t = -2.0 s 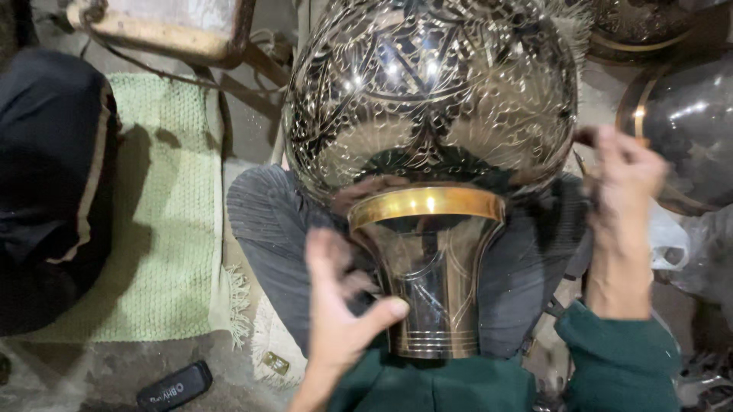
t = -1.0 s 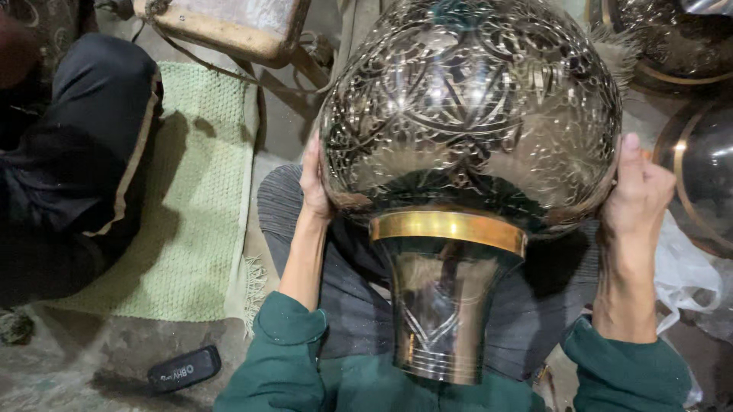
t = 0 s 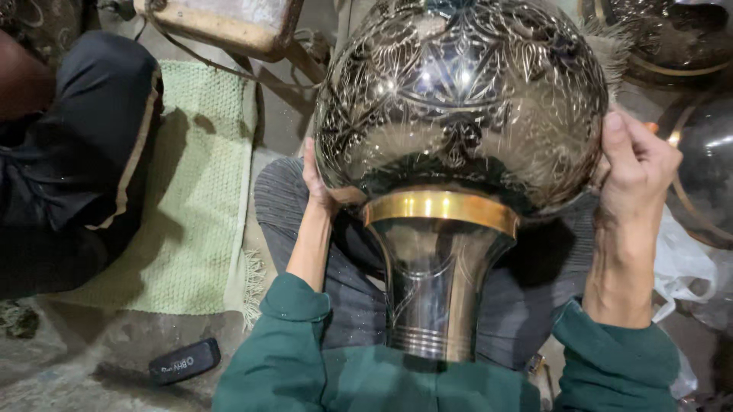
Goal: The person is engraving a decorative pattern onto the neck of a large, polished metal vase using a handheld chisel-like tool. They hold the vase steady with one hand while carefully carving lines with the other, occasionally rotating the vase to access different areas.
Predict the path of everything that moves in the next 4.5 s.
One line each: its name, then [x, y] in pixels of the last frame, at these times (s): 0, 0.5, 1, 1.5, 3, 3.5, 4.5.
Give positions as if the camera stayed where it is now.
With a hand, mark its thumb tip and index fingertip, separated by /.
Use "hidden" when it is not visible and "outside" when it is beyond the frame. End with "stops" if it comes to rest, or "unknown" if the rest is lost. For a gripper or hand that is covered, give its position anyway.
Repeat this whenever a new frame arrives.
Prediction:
engraving chisel with orange handle: [637, 133] [642, 196] [522, 270] [502, 266] [503, 272] stops
left hand: [306, 140]/[339, 124] [323, 213]/[313, 187] [408, 296]/[451, 294] [411, 345]/[439, 284] [417, 355]/[445, 283] [420, 353]/[445, 283] [416, 349]/[447, 292]
right hand: [614, 114]/[604, 101] [598, 186]/[621, 146] [481, 280]/[482, 256] [458, 276]/[458, 258] [462, 287]/[458, 279] [465, 288]/[460, 280] [473, 295]/[465, 290]

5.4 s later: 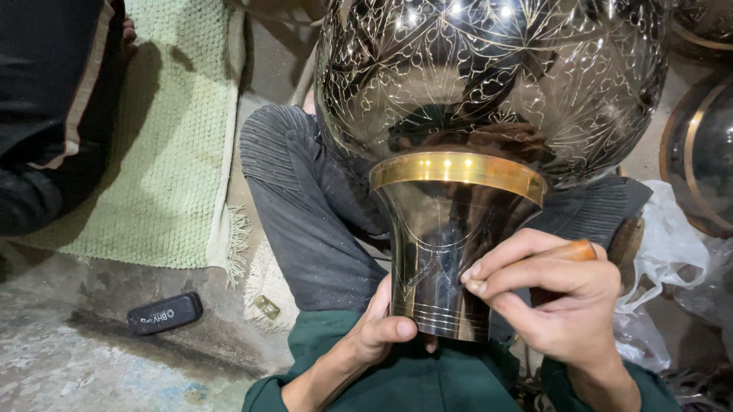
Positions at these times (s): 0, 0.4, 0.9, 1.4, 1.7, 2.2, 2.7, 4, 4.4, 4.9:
large engraved metal vase: [481, 105] [483, 105] [485, 109] [489, 113] [469, 118] [468, 121] [470, 123] [473, 125] stops
engraving chisel with orange handle: [531, 264] [532, 267] [533, 283] [567, 273] [543, 291] [541, 291] [537, 296] [537, 327] [537, 339] [550, 319]
left hand: [409, 327]/[444, 267] [408, 325]/[439, 264] [405, 325]/[437, 270] [403, 330]/[435, 285] [389, 325]/[416, 277] [392, 326]/[418, 276] [399, 329]/[422, 274] [405, 331]/[424, 275] [406, 331]/[428, 277] [404, 327]/[430, 273]
right hand: [485, 285]/[486, 288] [485, 288]/[492, 294] [493, 304]/[501, 312] [542, 277]/[556, 266] [519, 283]/[534, 278] [515, 283]/[529, 283] [511, 288]/[526, 292] [500, 315]/[511, 324] [491, 321]/[507, 337] [509, 309]/[523, 321]

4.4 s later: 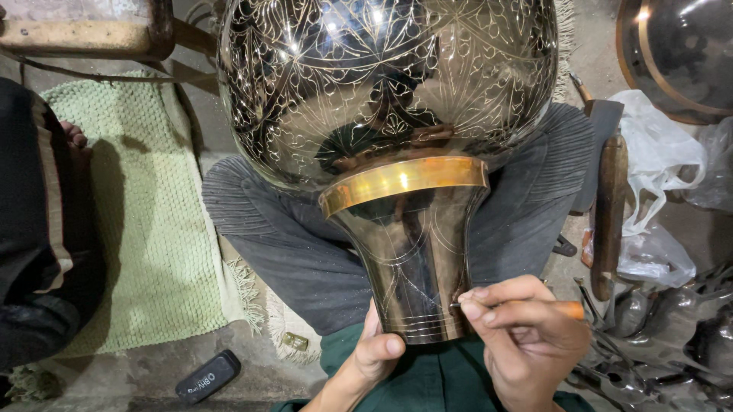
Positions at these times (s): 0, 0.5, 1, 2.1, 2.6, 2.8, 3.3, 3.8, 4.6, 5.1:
engraving chisel with orange handle: [519, 306] [521, 285] [461, 235] [464, 245] [467, 243] [470, 243] [477, 249] [481, 254] [512, 229] [515, 248]
left hand: [398, 341]/[414, 272] [396, 338]/[414, 268] [399, 338]/[417, 260] [400, 342]/[412, 256] [395, 338]/[416, 258] [394, 335]/[417, 259] [394, 334]/[411, 259] [390, 334]/[406, 262] [388, 333]/[404, 264] [391, 336]/[409, 272]
right hand: [472, 303]/[489, 315] [482, 287]/[497, 296] [414, 255]/[412, 247] [416, 261]/[425, 270] [423, 266]/[434, 278] [426, 266]/[438, 279] [427, 274]/[450, 285] [435, 281]/[460, 291] [475, 246]/[498, 257] [485, 252]/[506, 262]

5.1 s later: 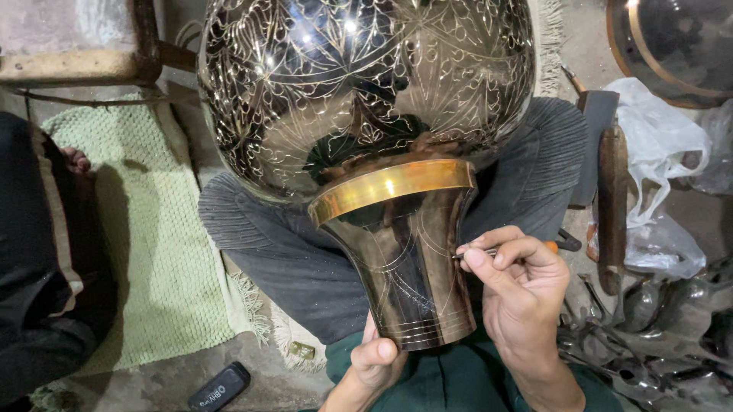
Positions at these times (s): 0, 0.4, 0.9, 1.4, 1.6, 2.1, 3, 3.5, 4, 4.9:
large engraved metal vase: [374, 120] [373, 121] [371, 122] [370, 121] [368, 122] [369, 123] [364, 126] [365, 126] [364, 130] [360, 126]
engraving chisel with orange handle: [504, 252] [506, 257] [504, 266] [504, 271] [504, 275] [504, 285] [501, 308] [501, 314] stops
right hand: [475, 257]/[496, 267] [475, 261]/[494, 269] [473, 269]/[494, 281] [476, 271]/[492, 282] [472, 276]/[490, 290] [476, 283]/[492, 297] [461, 301]/[472, 320] [460, 304]/[474, 325] [458, 308]/[469, 330] [452, 314]/[469, 330]

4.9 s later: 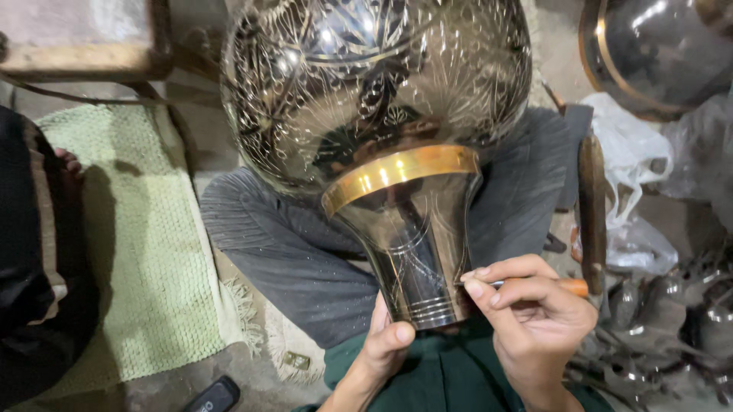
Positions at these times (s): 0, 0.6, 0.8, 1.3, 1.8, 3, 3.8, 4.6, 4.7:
large engraved metal vase: [384, 114] [385, 101] [388, 91] [382, 97] [376, 94] [390, 90] [379, 105] stops
engraving chisel with orange handle: [522, 284] [539, 99] [542, 77] outside [564, 8] [582, 63] [454, 205] [456, 212] [456, 212]
left hand: [408, 329]/[421, 268] [184, 72]/[206, 51] [207, 31]/[221, 2] [238, 148]/[263, 123] [232, 160]/[240, 131] [280, 219]/[274, 210] [411, 302]/[387, 318] [427, 313]/[386, 320] [426, 312]/[388, 320]
right hand: [475, 286]/[493, 299] [548, 67]/[526, 82] [486, 60]/[475, 50] outside/[525, 8] [516, 1]/outside [545, 46]/[546, 24] [420, 240]/[405, 219] [425, 241]/[413, 233] [427, 241]/[413, 235]

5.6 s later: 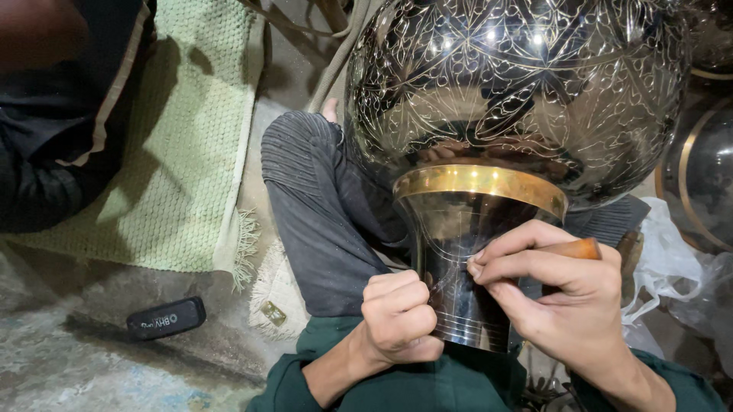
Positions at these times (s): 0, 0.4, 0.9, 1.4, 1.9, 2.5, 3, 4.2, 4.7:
large engraved metal vase: [505, 122] [505, 120] [504, 119] [511, 121] [512, 122] [512, 126] [521, 126] [508, 117] [503, 120]
engraving chisel with orange handle: [535, 254] [534, 256] [536, 260] [543, 269] [546, 276] [549, 295] [548, 305] [558, 283] [556, 286]
left hand: [438, 333]/[403, 323] [437, 332]/[404, 322] [438, 330]/[403, 321] [436, 327]/[407, 319] [430, 319]/[405, 319] [425, 324]/[401, 316] [424, 325]/[401, 316] [436, 289]/[409, 312] [437, 305]/[407, 312]
right hand: [490, 275]/[481, 270] [488, 272]/[481, 263] [491, 280]/[484, 277] [495, 286]/[493, 283] [497, 293]/[499, 297] [498, 306]/[507, 317] [501, 311]/[515, 319] [529, 269]/[540, 271] [528, 272]/[539, 279]

